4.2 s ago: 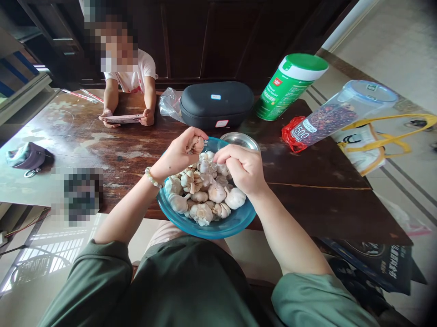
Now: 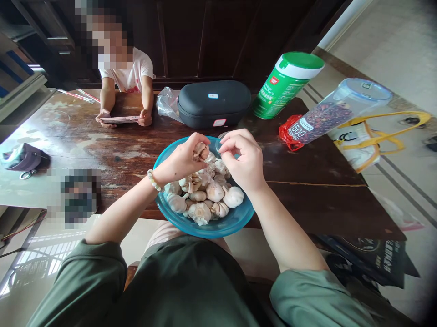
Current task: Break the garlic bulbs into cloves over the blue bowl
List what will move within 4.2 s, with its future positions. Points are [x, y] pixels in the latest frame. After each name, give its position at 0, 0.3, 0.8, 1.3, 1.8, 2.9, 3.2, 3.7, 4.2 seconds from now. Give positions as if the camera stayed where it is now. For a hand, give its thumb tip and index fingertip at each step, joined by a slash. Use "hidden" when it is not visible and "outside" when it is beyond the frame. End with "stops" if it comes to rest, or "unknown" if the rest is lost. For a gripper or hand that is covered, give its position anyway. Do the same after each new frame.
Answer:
garlic bulb: [201, 152] [200, 151] [199, 152] [200, 152] [199, 149] [198, 149] [193, 136] [195, 140] hidden
left hand: [206, 166]/[209, 146] [206, 165]/[207, 144] [208, 166]/[210, 145] [206, 165]/[209, 146] [209, 162]/[206, 141] [208, 162]/[205, 140] [205, 135]/[202, 128] [193, 120]/[198, 145] [204, 153]/[207, 144]
right hand: [227, 151]/[222, 156] [225, 149]/[217, 161] [209, 151]/[208, 154] [210, 152]/[208, 157] [212, 149]/[207, 151] [223, 146]/[220, 151] [221, 148]/[216, 140] [214, 157]/[202, 136] [203, 162]/[197, 149]

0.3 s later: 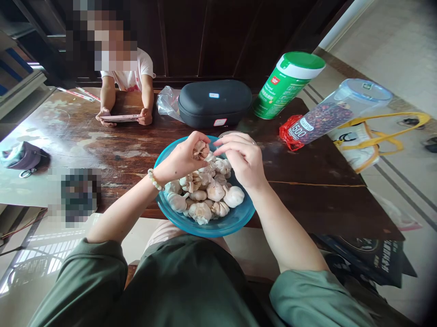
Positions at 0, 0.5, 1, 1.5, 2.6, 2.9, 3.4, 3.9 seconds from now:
garlic bulb: [201, 151] [201, 151] [201, 152] [200, 149] [199, 148] [194, 135] [196, 139] hidden
left hand: [207, 164]/[209, 144] [209, 165]/[211, 144] [207, 165]/[211, 146] [210, 162]/[207, 141] [209, 162]/[206, 139] [207, 134]/[203, 127] [194, 119]/[199, 144] [205, 152]/[208, 143]
right hand: [226, 148]/[218, 160] [210, 151]/[209, 153] [212, 151]/[209, 156] [214, 148]/[209, 150] [224, 146]/[221, 150] [222, 148]/[217, 140] [215, 156]/[204, 135] [204, 162]/[199, 148]

